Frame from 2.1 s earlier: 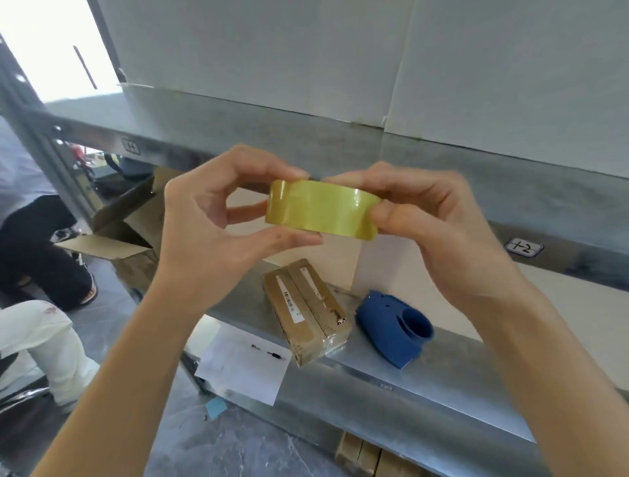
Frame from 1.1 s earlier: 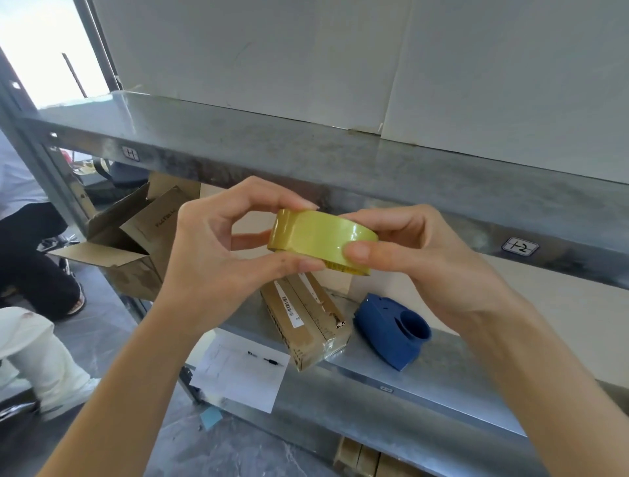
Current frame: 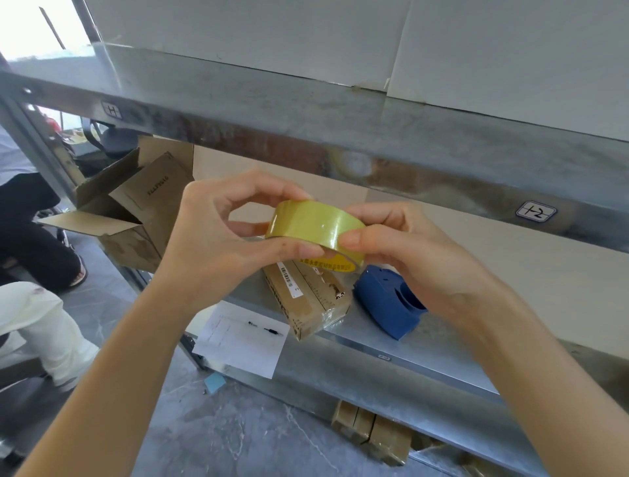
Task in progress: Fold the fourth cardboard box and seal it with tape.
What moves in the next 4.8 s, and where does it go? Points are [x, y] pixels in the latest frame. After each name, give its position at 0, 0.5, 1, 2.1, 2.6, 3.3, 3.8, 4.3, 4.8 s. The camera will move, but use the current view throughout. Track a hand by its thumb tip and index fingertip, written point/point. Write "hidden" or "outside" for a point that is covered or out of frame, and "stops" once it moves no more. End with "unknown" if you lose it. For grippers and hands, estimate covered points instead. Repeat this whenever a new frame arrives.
yellow tape roll: [316, 233] [316, 245] [318, 254] [308, 256] [302, 264] [301, 269] [300, 271] [296, 269] [292, 267]
left hand: [321, 248]/[311, 195] [327, 260]/[318, 209] [323, 266]/[320, 216] [318, 279]/[316, 239] [325, 284]/[314, 249] [327, 287]/[316, 254] [320, 288]/[311, 255] [320, 290]/[308, 254] [311, 284]/[305, 249]
right hand: [339, 244]/[313, 233] [338, 258]/[314, 256] [334, 261]/[317, 261] [318, 247]/[319, 256] [324, 253]/[318, 274] [324, 252]/[326, 279] [328, 256]/[319, 278] [324, 265]/[312, 267] [315, 255]/[322, 256]

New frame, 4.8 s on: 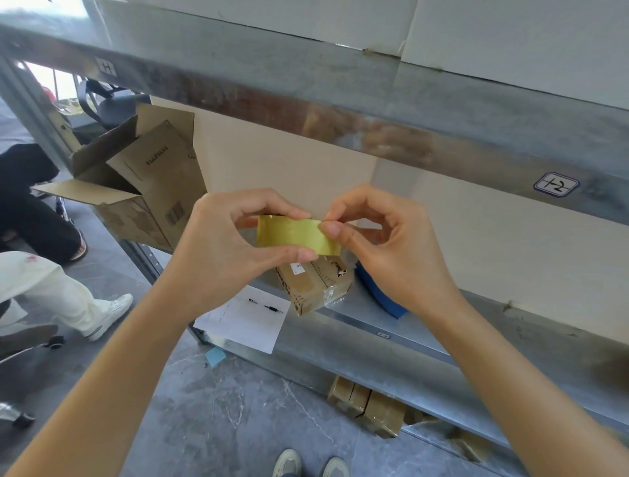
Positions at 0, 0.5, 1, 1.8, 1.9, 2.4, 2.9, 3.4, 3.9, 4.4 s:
yellow tape roll: [298, 236] [309, 239] [313, 241] [323, 236] [322, 231] [323, 222] [314, 221] [312, 217] [316, 214] [320, 214]
left hand: [318, 254]/[312, 218] [325, 253]/[323, 215] [332, 250]/[324, 212] [345, 245]/[341, 203] [348, 250]/[342, 202] [351, 240]/[347, 198] [343, 233]/[337, 195] [340, 230]/[333, 189] [338, 220]/[335, 178] [332, 227]/[329, 179]
right hand: [322, 225]/[330, 225] [334, 227]/[338, 225] [335, 230]/[342, 226] [350, 222]/[352, 224] [351, 225]/[364, 218] [343, 215]/[334, 231] [341, 207]/[321, 226] [341, 207]/[324, 226] [353, 211]/[329, 224] [348, 206]/[328, 212]

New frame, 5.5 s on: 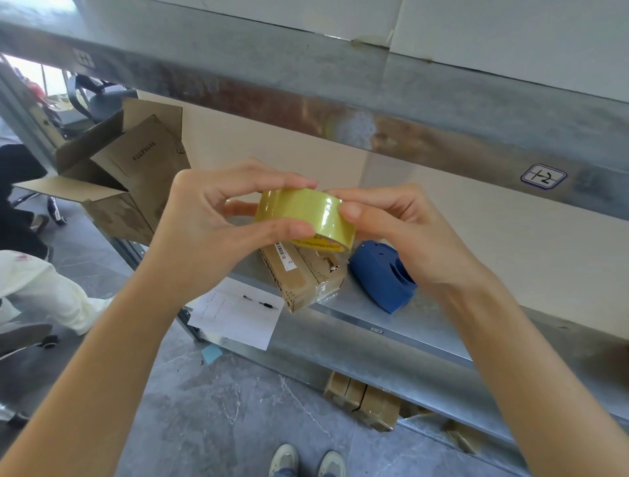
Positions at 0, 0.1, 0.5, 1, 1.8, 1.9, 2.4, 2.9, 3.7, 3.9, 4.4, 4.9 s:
yellow tape roll: [306, 217] [306, 217] [306, 215] [306, 216] [305, 217] [302, 214] [284, 216] [291, 225] [299, 218] [298, 225] stops
left hand: [310, 222]/[312, 177] [313, 224]/[313, 178] [317, 225]/[312, 176] [316, 224]/[313, 176] [318, 231]/[311, 183] [315, 228]/[309, 178] [282, 218]/[286, 172] [282, 219]/[288, 182] [304, 212]/[301, 179] [293, 225]/[299, 188] [294, 227]/[301, 191] [287, 216]/[292, 183]
right hand: [343, 206]/[316, 180] [339, 205]/[315, 193] [347, 201]/[315, 200] [343, 203]/[317, 201] [343, 202]/[314, 207] [341, 208]/[316, 204] [324, 204]/[313, 184] [323, 210]/[322, 194] [329, 204]/[334, 201] [334, 213]/[342, 194] [328, 211]/[330, 206] [333, 203]/[324, 209]

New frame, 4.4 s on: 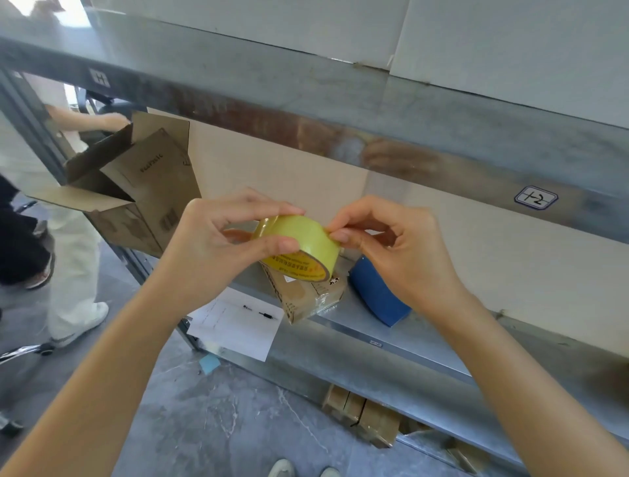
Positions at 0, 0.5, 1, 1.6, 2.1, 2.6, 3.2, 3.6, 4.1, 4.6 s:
yellow tape roll: [297, 247] [295, 242] [291, 240] [295, 241] [296, 243] [303, 243] [303, 233] [302, 228] [306, 187] [298, 178]
left hand: [295, 243]/[303, 208] [289, 232]/[295, 200] [293, 245]/[296, 207] [304, 240]/[302, 205] [305, 238]/[302, 206] [301, 240]/[304, 207] [303, 253]/[301, 213] [311, 246]/[308, 201] [315, 205]/[313, 157] [313, 196]/[310, 135]
right hand: [328, 228]/[330, 224] [333, 220]/[325, 225] [328, 228]/[330, 223] [346, 215]/[338, 218] [349, 221]/[335, 223] [360, 226]/[340, 225] [336, 222]/[314, 235] [336, 210]/[317, 231] [348, 188]/[331, 200] [346, 163]/[322, 188]

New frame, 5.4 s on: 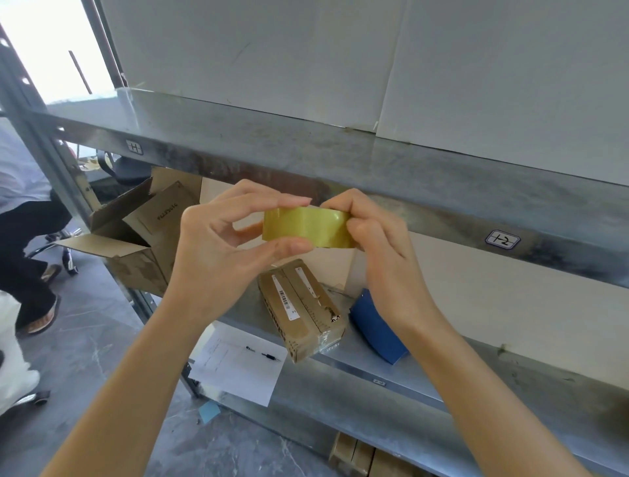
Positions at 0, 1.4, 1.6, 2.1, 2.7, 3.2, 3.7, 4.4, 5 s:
yellow tape roll: [308, 226] [301, 320] [301, 324] [302, 329] [317, 328] [326, 327] stops
left hand: [310, 234]/[308, 192] [299, 324]/[303, 296] [299, 326]/[302, 299] [305, 334]/[305, 304] [323, 335]/[324, 304] [322, 325]/[328, 306] [330, 330]/[333, 304] [314, 316]/[325, 304] [309, 318]/[319, 301]
right hand: [345, 217]/[316, 232] [324, 311]/[303, 319] [330, 320]/[304, 324] [325, 322]/[307, 323] [333, 324]/[324, 332] [342, 329]/[328, 314] [348, 324]/[331, 317] [355, 328]/[336, 314] [350, 330]/[340, 343]

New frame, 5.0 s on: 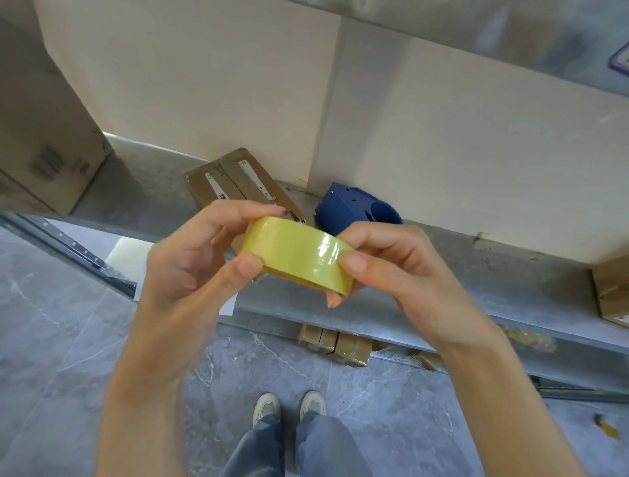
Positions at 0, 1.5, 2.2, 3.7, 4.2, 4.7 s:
yellow tape roll: [297, 255] [304, 251] [310, 252] [290, 259] [295, 264] [294, 258]
left hand: [262, 244]/[278, 208] [277, 237]/[291, 205] [296, 253]/[297, 213] [339, 279]/[315, 231] [350, 293]/[325, 234] [351, 283]/[325, 229]
right hand: [336, 251]/[320, 273] [343, 242]/[319, 264] [348, 243]/[332, 271] [332, 247]/[327, 277] [328, 241]/[345, 281] [338, 252]/[345, 274]

